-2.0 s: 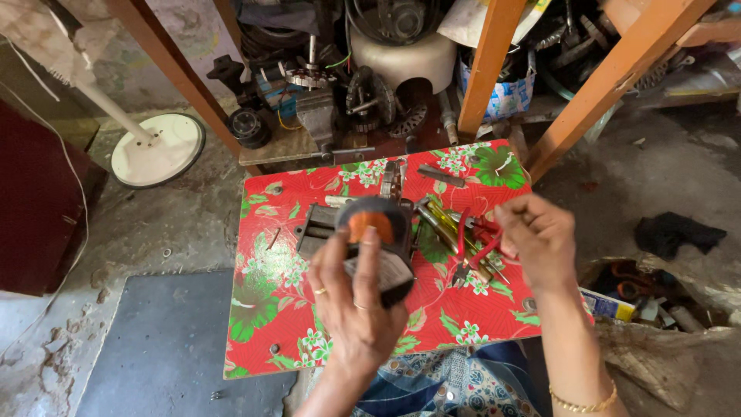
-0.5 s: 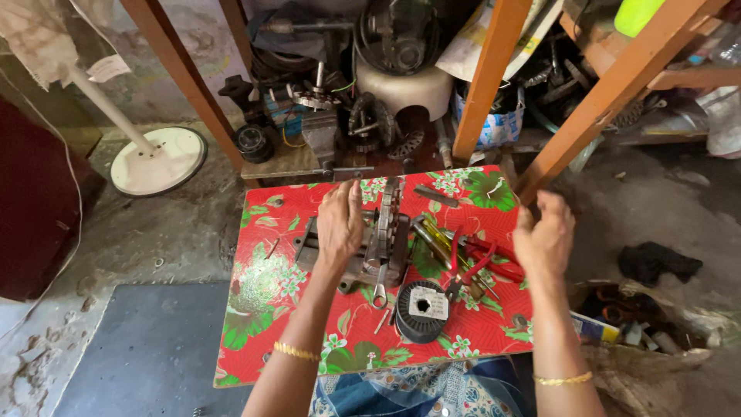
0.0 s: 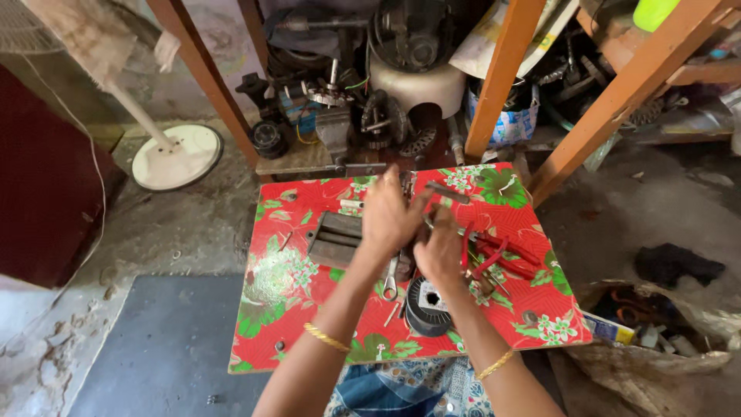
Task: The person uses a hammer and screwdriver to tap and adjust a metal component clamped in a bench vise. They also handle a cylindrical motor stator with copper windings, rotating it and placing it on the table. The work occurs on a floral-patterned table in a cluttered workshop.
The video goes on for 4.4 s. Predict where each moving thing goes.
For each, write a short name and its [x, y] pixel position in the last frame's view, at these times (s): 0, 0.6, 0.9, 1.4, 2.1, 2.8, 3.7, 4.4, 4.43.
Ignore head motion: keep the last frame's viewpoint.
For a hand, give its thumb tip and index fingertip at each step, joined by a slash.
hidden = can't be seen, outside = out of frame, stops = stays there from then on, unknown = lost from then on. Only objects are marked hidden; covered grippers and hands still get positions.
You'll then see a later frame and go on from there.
thin copper wire: hidden hidden [411, 223] [422, 216] [401, 202] [388, 223] [401, 210] [403, 216] [411, 209]
left hand: [419, 184]/[389, 162] [397, 221]/[381, 195] [401, 235]/[374, 206] [399, 230]/[385, 201] [404, 237]/[383, 205] [401, 237]/[382, 204] [398, 237]/[380, 205] stops
right hand: [417, 220]/[425, 206] [412, 223]/[420, 211] [414, 222]/[423, 207] [423, 218]/[434, 198] [403, 201]/[410, 202] [398, 224]/[403, 227] [405, 212]/[408, 201] [416, 218]/[416, 221] [429, 206]/[430, 210]

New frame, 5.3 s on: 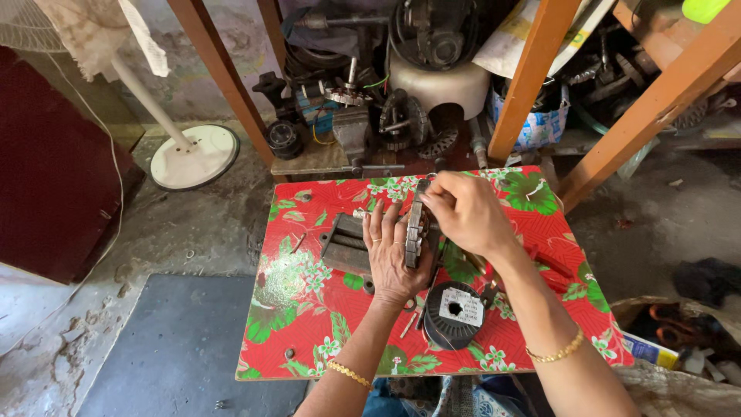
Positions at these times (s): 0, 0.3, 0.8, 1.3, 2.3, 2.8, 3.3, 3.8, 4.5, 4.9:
thin copper wire: [421, 198] [409, 202] [397, 239] [458, 197] [490, 187] [435, 211] [400, 203] [492, 174] [437, 207] [421, 190]
right hand: [429, 197]/[440, 202] [412, 201]/[423, 203] [401, 234]/[411, 231] [473, 188]/[476, 174] [506, 178]/[512, 182] [436, 221]/[440, 200] [401, 197]/[415, 197] [502, 167]/[511, 167] [443, 210]/[455, 213] [423, 185]/[436, 188]

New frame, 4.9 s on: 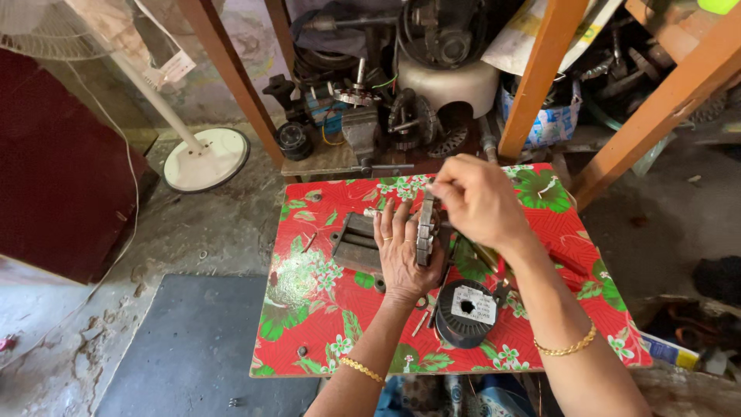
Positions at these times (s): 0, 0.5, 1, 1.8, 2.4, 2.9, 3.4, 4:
thin copper wire: [431, 189] [467, 205] [444, 205] [441, 210] [474, 221] [475, 226] [484, 170] [424, 180]
right hand: [433, 184]/[445, 187] [487, 195]/[489, 196] [446, 208]/[452, 193] [448, 203]/[458, 207] [496, 216]/[499, 219] [506, 229]/[506, 231] [505, 178]/[505, 163] [426, 176]/[435, 179]

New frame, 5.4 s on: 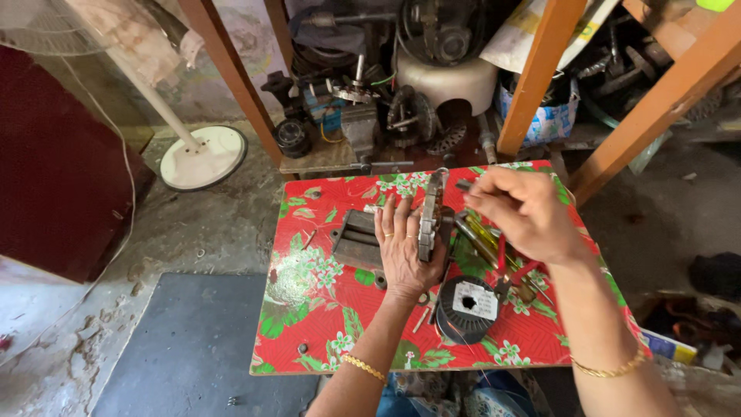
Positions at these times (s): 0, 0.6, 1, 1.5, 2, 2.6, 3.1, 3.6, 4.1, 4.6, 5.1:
thin copper wire: [460, 202] [499, 203] [457, 191] [434, 186] [438, 207] [443, 223] [450, 235] [533, 157] [445, 196] [436, 192] [433, 221]
right hand: [475, 200]/[479, 206] [523, 197]/[521, 199] [470, 193]/[474, 176] [440, 183]/[450, 186] [446, 207]/[454, 211] [454, 221]/[459, 226] [464, 239]/[467, 240] [554, 145]/[559, 148] [452, 200]/[454, 188] [441, 188]/[453, 193] [438, 221]/[447, 224]

